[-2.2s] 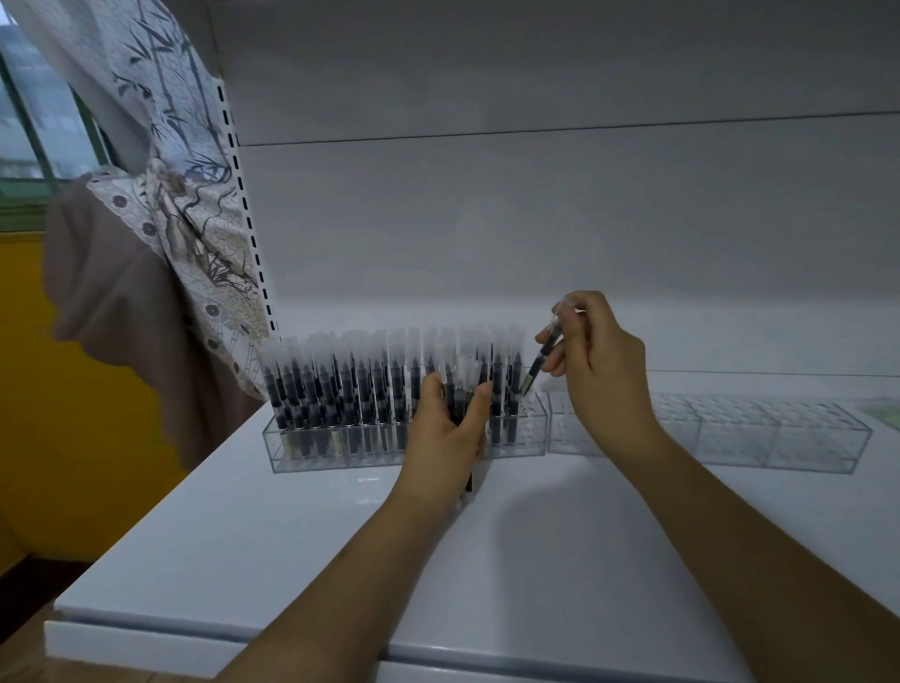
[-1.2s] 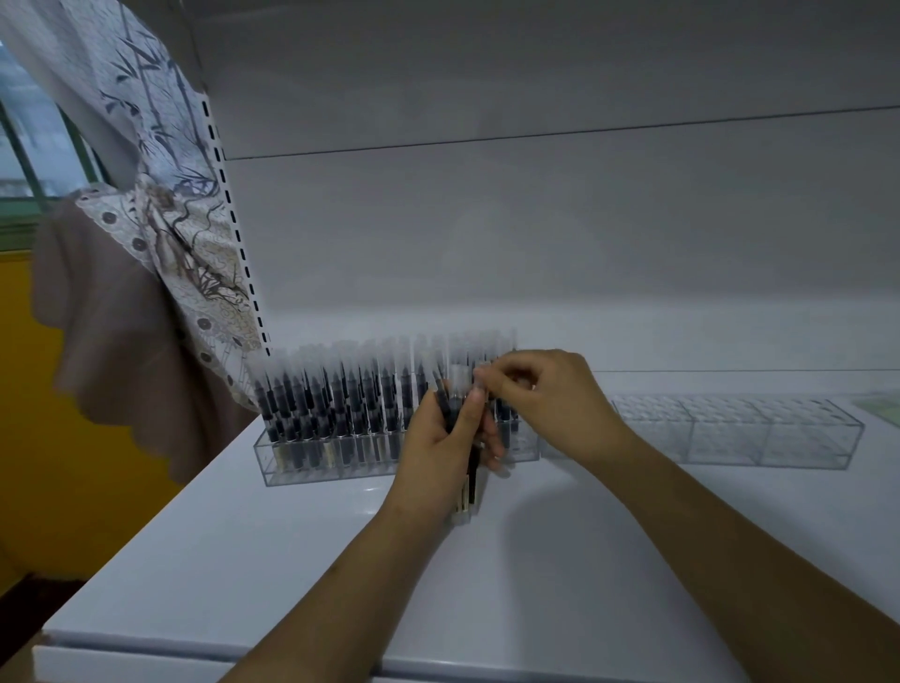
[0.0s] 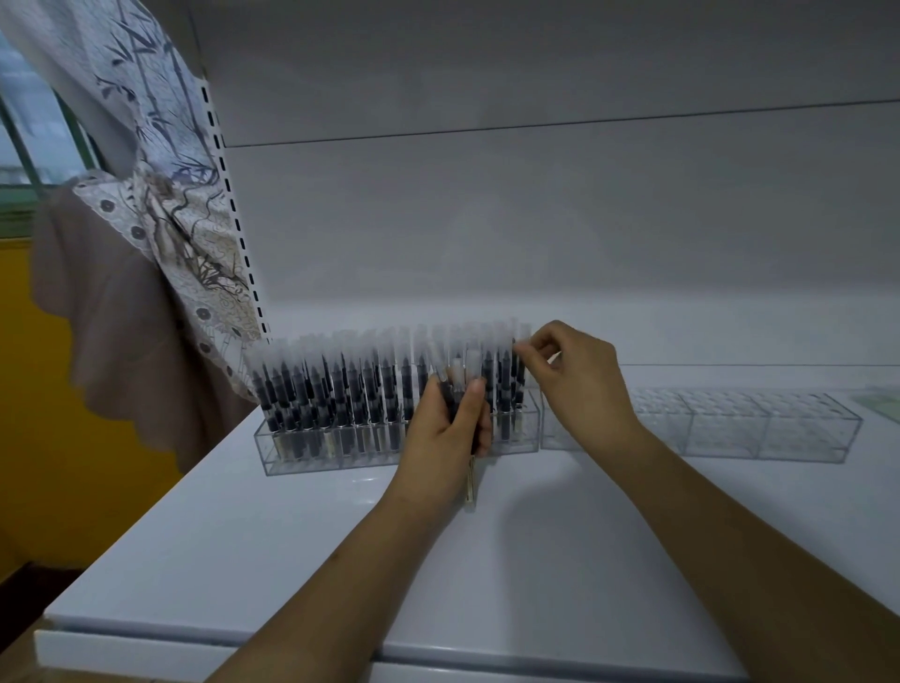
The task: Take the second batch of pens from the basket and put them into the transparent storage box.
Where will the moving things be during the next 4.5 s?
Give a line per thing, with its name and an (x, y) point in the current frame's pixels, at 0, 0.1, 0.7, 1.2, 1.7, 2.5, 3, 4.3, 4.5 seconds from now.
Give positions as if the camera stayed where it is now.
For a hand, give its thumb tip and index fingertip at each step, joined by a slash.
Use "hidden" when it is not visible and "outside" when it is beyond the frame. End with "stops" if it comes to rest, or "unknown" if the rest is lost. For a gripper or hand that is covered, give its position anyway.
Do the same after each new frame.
bunch of black pens: (463, 408) (463, 409) (465, 413) (463, 412) (473, 409) (485, 402) (492, 407) hidden hidden
black pen with clear cap: hidden hidden (559, 336) (526, 365) hidden hidden hidden hidden hidden
black pen with clear cap: hidden hidden hidden hidden hidden (567, 347) (557, 380) hidden hidden
left hand: (478, 382)/(483, 391) (480, 383)/(485, 388) (475, 383)/(496, 389) (471, 379)/(496, 383) (487, 392)/(508, 406) (500, 396)/(522, 422) (489, 406)/(499, 417) (525, 445)/(555, 400) (529, 448)/(555, 407)
right hand: (519, 337)/(529, 351) (520, 326)/(532, 346) (589, 284)/(574, 292) (525, 326)/(523, 336) (501, 337)/(507, 353) (588, 294)/(590, 294) (560, 325)/(573, 335) (554, 325)/(560, 344) (556, 330)/(573, 353)

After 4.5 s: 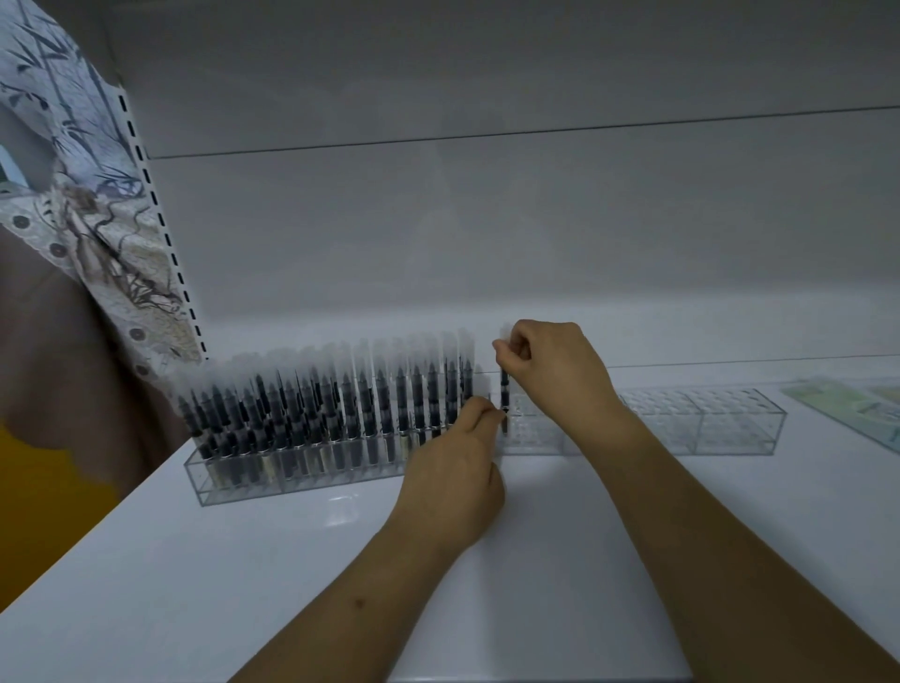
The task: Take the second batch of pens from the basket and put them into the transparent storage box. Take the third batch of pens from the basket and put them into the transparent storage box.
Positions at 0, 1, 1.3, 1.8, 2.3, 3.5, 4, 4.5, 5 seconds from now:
left hand: (475, 459)/(501, 416) outside outside outside outside outside outside outside outside
right hand: (500, 338)/(517, 360) outside outside outside outside outside outside outside outside

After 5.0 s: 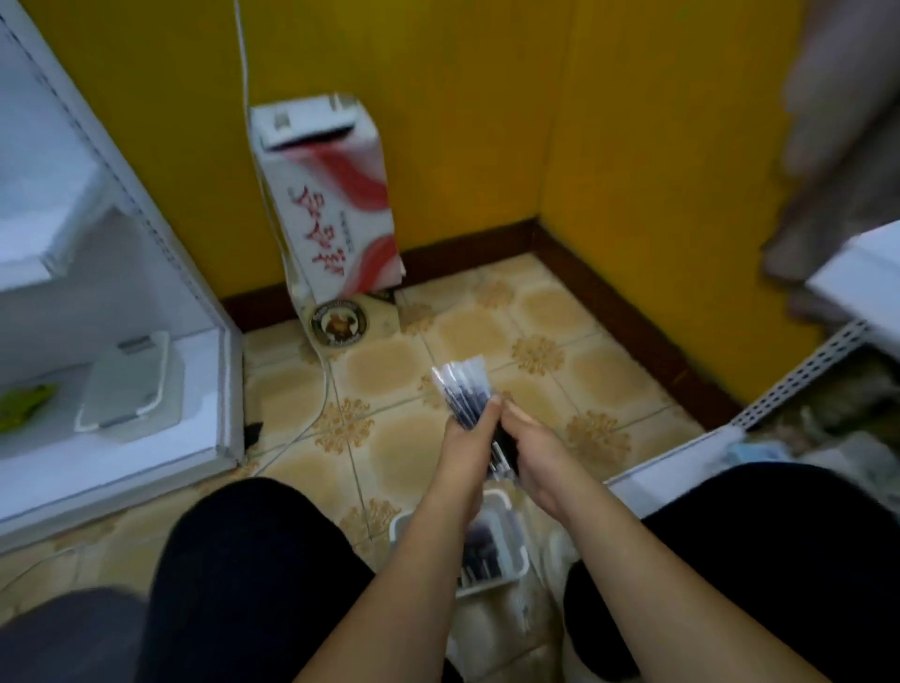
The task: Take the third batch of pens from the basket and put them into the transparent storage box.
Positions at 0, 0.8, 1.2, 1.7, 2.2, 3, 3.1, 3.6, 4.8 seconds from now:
large bunch of black pens: (478, 415) hidden outside outside hidden hidden hidden hidden outside

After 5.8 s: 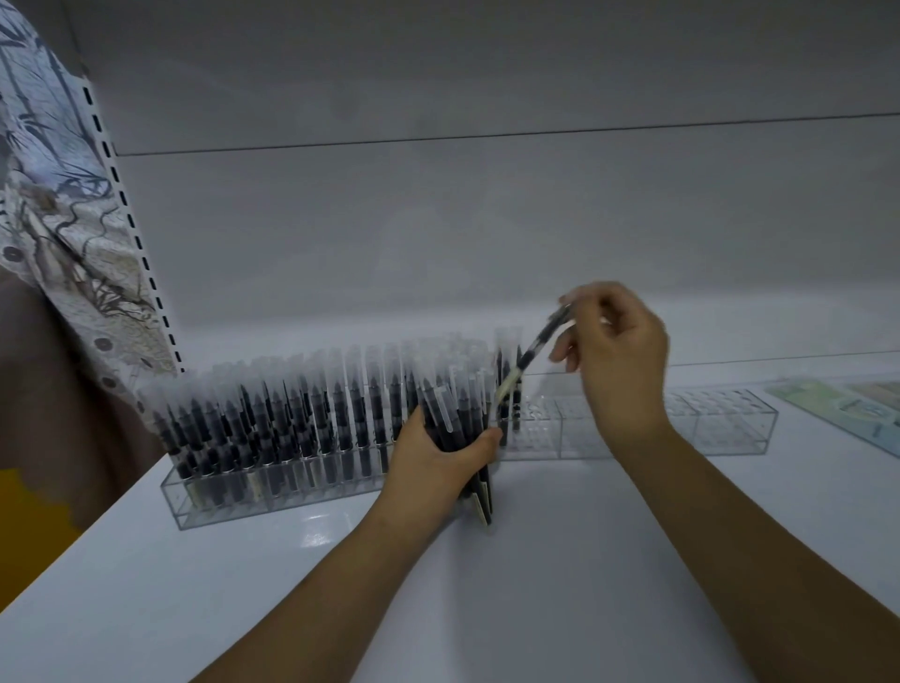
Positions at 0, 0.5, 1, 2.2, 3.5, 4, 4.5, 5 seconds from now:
black pen with clear cap: (533, 351) (521, 376) (516, 385) hidden hidden hidden hidden hidden
black pen with clear cap: hidden hidden hidden hidden (504, 379) (557, 347) (534, 380) hidden
right hand: (584, 297)/(569, 307) (531, 330)/(526, 344) (513, 331)/(525, 363) (570, 299)/(570, 295) (516, 329)/(523, 339) (584, 298)/(587, 304) (540, 333)/(547, 345) (462, 378)/(478, 352)

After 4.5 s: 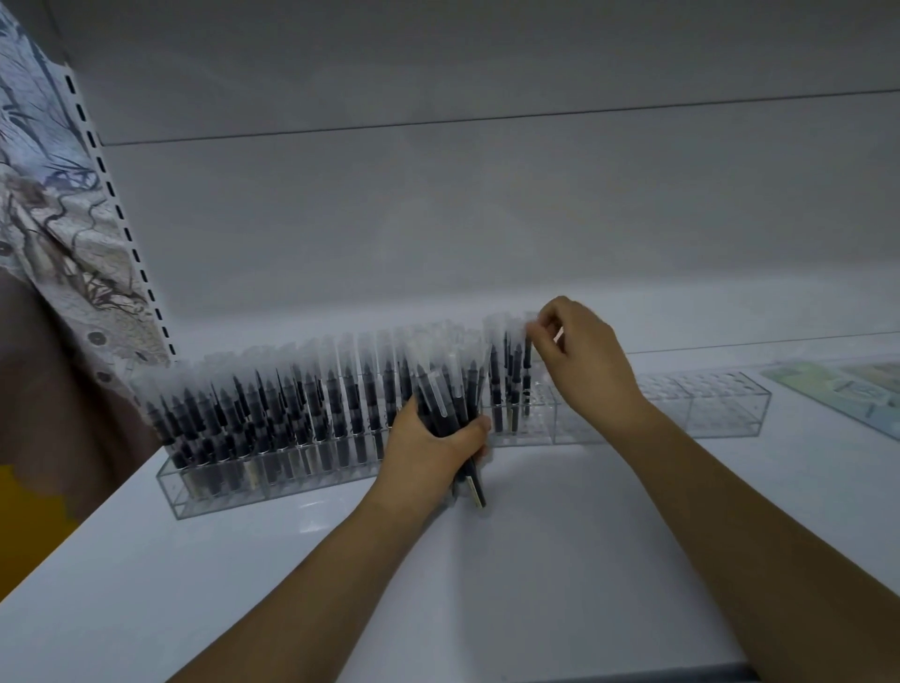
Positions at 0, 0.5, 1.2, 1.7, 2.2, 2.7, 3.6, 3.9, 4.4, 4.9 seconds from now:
black pen with clear cap: hidden hidden (561, 305) (538, 344) (525, 389) hidden hidden hidden hidden hidden
black pen with clear cap: hidden hidden hidden hidden hidden hidden (554, 338) (537, 348) hidden hidden
left hand: (487, 415)/(469, 411) (486, 414)/(473, 412) (491, 414)/(471, 410) (489, 415)/(470, 407) (486, 416)/(471, 410) (474, 430)/(467, 424) (497, 426)/(479, 422) (498, 424)/(480, 423) (498, 416)/(480, 418) (496, 413)/(484, 409)
right hand: (532, 318)/(540, 330) (453, 364)/(469, 337) (621, 251)/(615, 242) (558, 297)/(546, 295) (487, 326)/(506, 309) (418, 398)/(434, 364) (570, 278)/(567, 267) (536, 302)/(534, 301) (479, 347)/(500, 349) (486, 345)/(493, 368)

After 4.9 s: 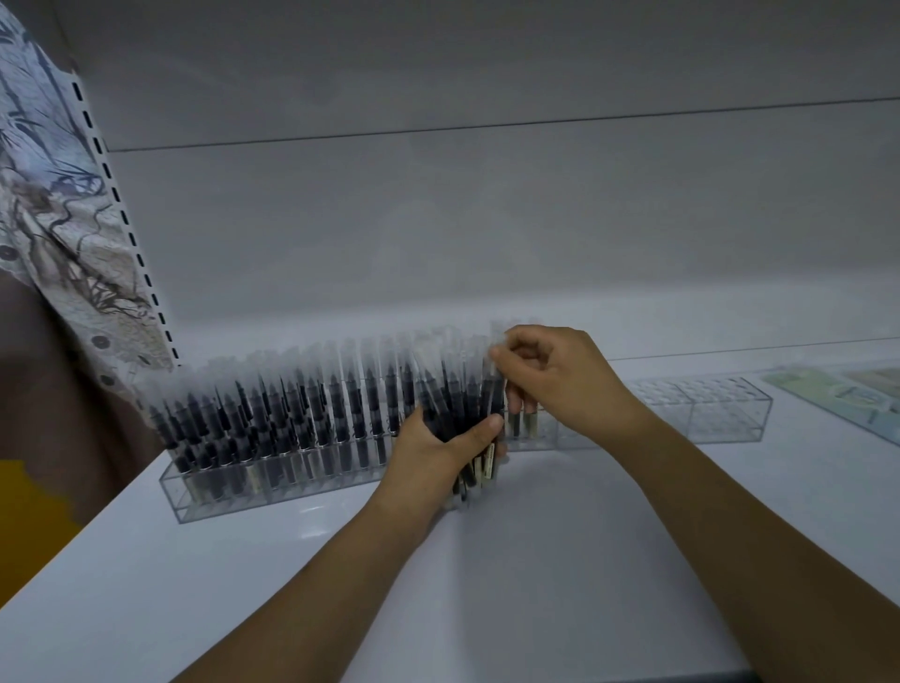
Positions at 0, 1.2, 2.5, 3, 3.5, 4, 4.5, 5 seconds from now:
black pen with clear cap: (496, 401) (545, 376) hidden hidden hidden hidden hidden hidden
black pen with clear cap: hidden hidden hidden hidden (484, 400) (575, 336) (544, 379) hidden
left hand: (499, 418)/(487, 413) (500, 423)/(493, 431) (499, 428)/(493, 433) (500, 429)/(494, 433) (505, 427)/(489, 415) (499, 432)/(491, 435) stops
right hand: (489, 350)/(496, 373) (551, 316)/(552, 337) (549, 309)/(552, 316) (534, 301)/(549, 328) (482, 352)/(499, 366) (609, 271)/(594, 266) (535, 322)/(543, 297) (483, 351)/(494, 348)

